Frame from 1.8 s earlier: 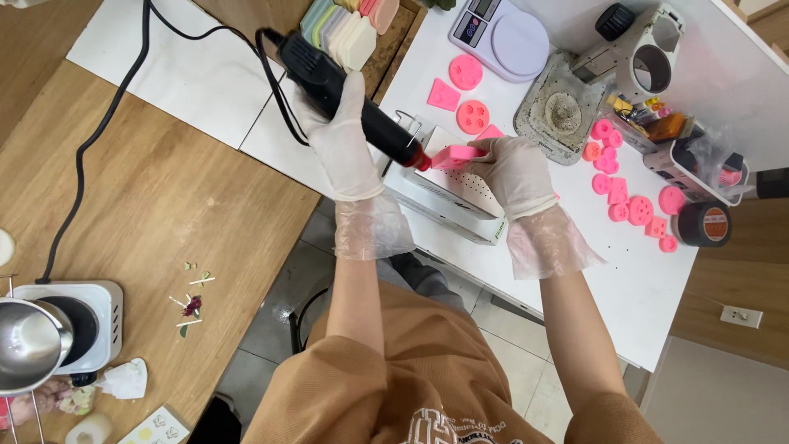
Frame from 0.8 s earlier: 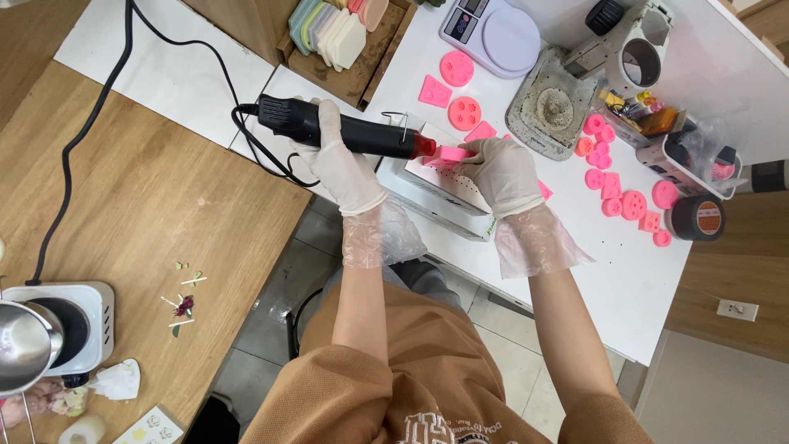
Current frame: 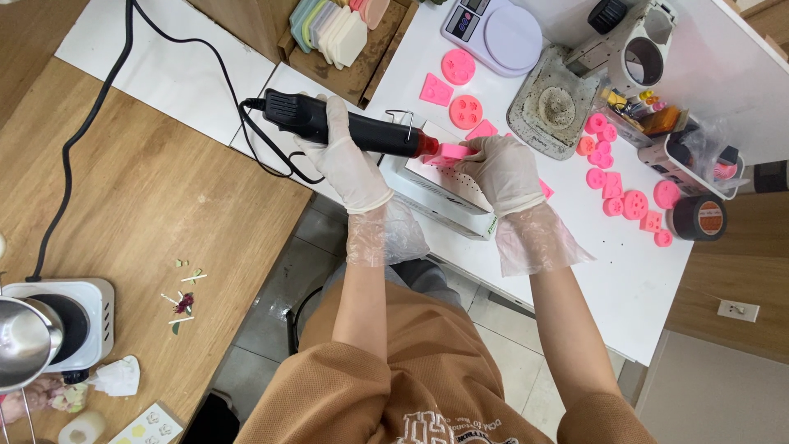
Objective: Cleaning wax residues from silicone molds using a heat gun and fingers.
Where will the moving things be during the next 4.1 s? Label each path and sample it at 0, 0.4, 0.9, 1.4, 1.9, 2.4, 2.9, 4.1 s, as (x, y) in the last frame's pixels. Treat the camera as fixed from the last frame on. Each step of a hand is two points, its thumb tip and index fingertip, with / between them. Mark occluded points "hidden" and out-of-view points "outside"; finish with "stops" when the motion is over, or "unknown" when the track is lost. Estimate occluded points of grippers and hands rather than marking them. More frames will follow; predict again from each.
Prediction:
black heat gun with red nozzle: (351, 128) (349, 129) (349, 131) (348, 133) (349, 135) (353, 136) (356, 122) (274, 139)
left hand: (333, 104)/(306, 99) (330, 103)/(308, 101) (330, 104)/(301, 105) (334, 109)/(291, 112) (336, 110)/(280, 118) (328, 102)/(287, 110) (323, 91)/(282, 87) (297, 134)/(259, 118)

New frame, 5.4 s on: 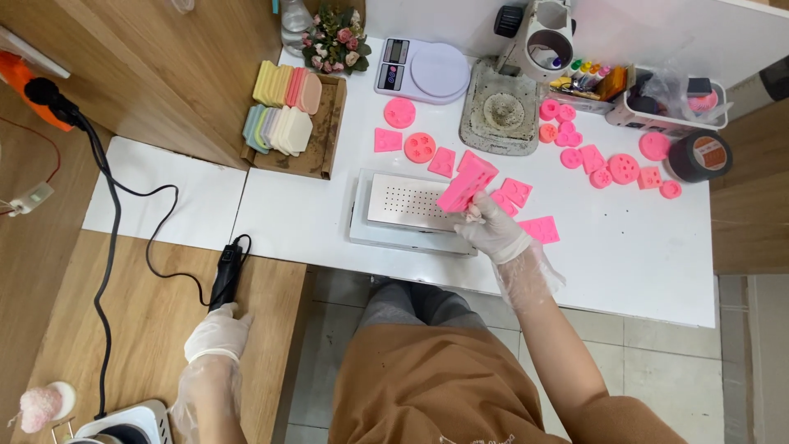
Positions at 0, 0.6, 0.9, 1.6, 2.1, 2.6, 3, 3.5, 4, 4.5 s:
thick rectangular pink silicone mold: (465, 187) (466, 184) (442, 201) (452, 200) (460, 202) (470, 225) (476, 228) (469, 213) (461, 210) (468, 220)
crumpled white tissue: (473, 213) (469, 208) (453, 219) (457, 217) (471, 212) (485, 208) (495, 204) (505, 214) stops
left hand: (250, 308)/(230, 299) (567, 384)/(514, 341) (457, 252)/(429, 171) (450, 209)/(446, 187) (443, 221)/(446, 212) (465, 234)/(469, 210) (467, 243)/(475, 215) (472, 224)/(468, 200) (465, 220)/(457, 199) (462, 232)/(456, 212)
right hand: (482, 194)/(481, 214) (475, 195)/(476, 197) (454, 210)/(449, 200) (453, 217)/(449, 193) (461, 219)/(453, 197) (492, 226)/(479, 201) (500, 222)/(493, 199) (522, 210)/(509, 196) (516, 201)/(505, 186) (479, 236)/(472, 204)

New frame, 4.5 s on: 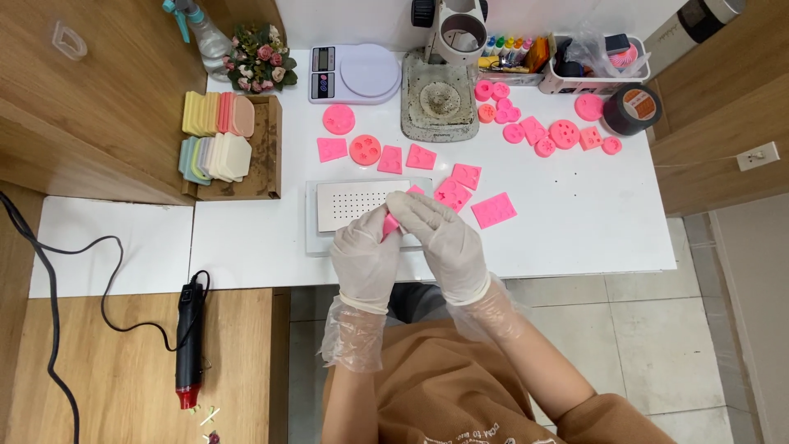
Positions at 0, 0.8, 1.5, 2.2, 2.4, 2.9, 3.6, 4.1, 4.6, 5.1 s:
crumpled white tissue: (440, 192) (430, 186) (425, 195) (453, 187) (461, 185) (462, 184) (463, 183) (448, 202) (443, 206) hidden
left hand: (401, 225)/(391, 206) (413, 231)/(407, 209) (403, 240)/(406, 205) (410, 231)/(407, 202) (410, 226)/(401, 197) (408, 226)/(401, 207) (410, 222)/(405, 210) (414, 220)/(413, 207) (413, 219)/(410, 204) (409, 219)/(405, 207)
right hand: (412, 226)/(394, 197) (444, 211)/(426, 181) (446, 216)/(423, 190) (440, 196)/(431, 184) (465, 174)/(459, 159) (412, 222)/(398, 202) (461, 183)/(454, 166) (444, 185)/(438, 192) (434, 197)/(433, 190) (430, 197)/(432, 193)

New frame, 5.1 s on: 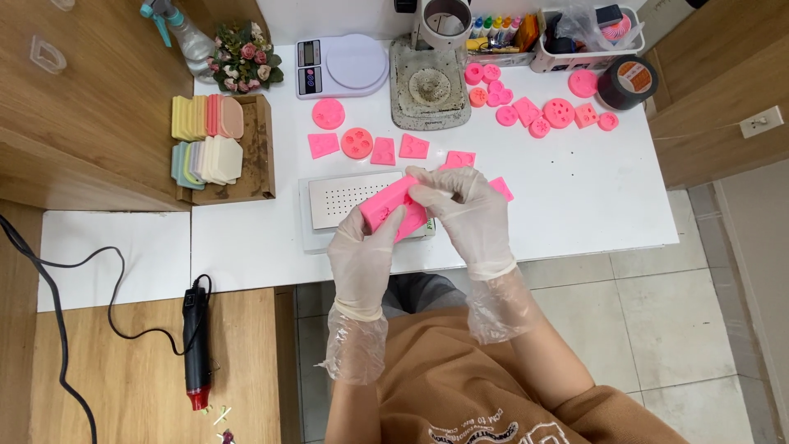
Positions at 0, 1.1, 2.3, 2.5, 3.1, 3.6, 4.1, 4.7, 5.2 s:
thick rectangular pink silicone mold: (394, 208) (381, 213) (376, 205) (373, 181) (352, 193) (363, 155) (353, 186) (346, 220) (350, 213)
crumpled white tissue: hidden (435, 229) (417, 203) (412, 174) (402, 174) (393, 174) (379, 168) hidden hidden
left hand: (399, 212)/(395, 200) (376, 227)/(370, 205) (371, 222)/(369, 202) (343, 261)/(286, 235) (405, 365)/(348, 336) (343, 357)/(348, 371) (282, 335)/(282, 345) (291, 319)/(298, 319) (231, 307)/(188, 297)
right hand: (419, 189)/(421, 183) (426, 238)/(422, 221) (394, 218)/(402, 211) (391, 192)/(402, 172) (364, 198)/(359, 179) (382, 160)/(378, 160) (367, 192)/(373, 171) (359, 223)/(356, 202) (364, 219)/(363, 199)

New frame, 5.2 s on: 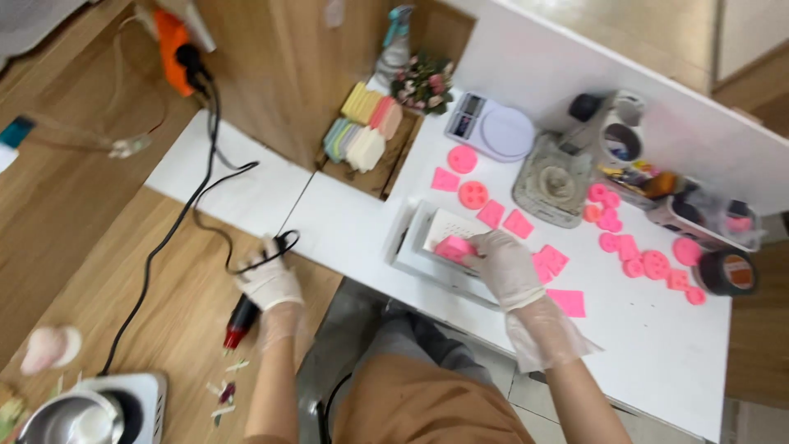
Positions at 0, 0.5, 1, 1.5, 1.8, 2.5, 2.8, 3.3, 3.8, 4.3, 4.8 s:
black heat gun with red nozzle: (255, 294) (320, 244) (383, 184) (359, 197) (358, 198) (358, 206) (359, 207) (357, 210) (360, 215) (364, 221) (370, 224)
left hand: (287, 267)/(264, 236) (312, 201)/(276, 186) (366, 165)/(332, 153) (343, 183)/(311, 179) (350, 185)/(316, 182) (348, 192)/(333, 187) (348, 191)/(335, 187) (341, 196)/(327, 195) (336, 198)/(323, 201) (333, 202)/(319, 208) (331, 204)/(320, 213)

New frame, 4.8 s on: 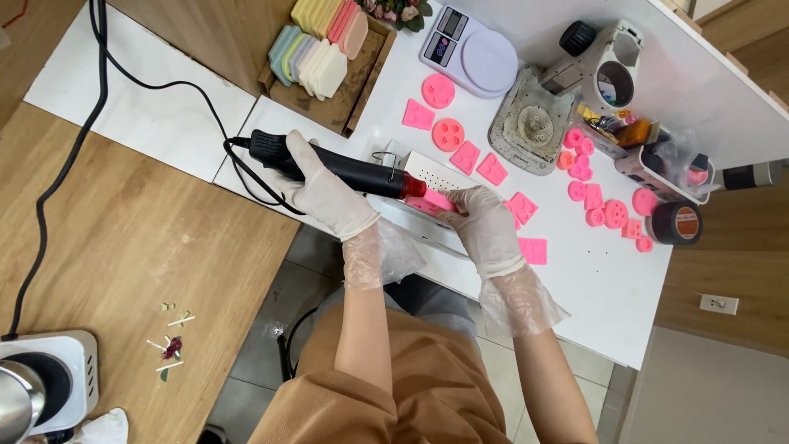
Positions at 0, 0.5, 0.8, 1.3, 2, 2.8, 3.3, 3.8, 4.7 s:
black heat gun with red nozzle: (339, 169) (335, 166) (334, 169) (332, 170) (331, 171) (324, 171) stops
left hand: (291, 137)/(277, 145) (291, 135)/(273, 150) (290, 139)/(271, 154) (291, 144)/(269, 151) (291, 148)/(263, 156) (287, 148)/(250, 156) (281, 154)/(247, 159) (276, 161)/(243, 167) (277, 155)/(248, 158)

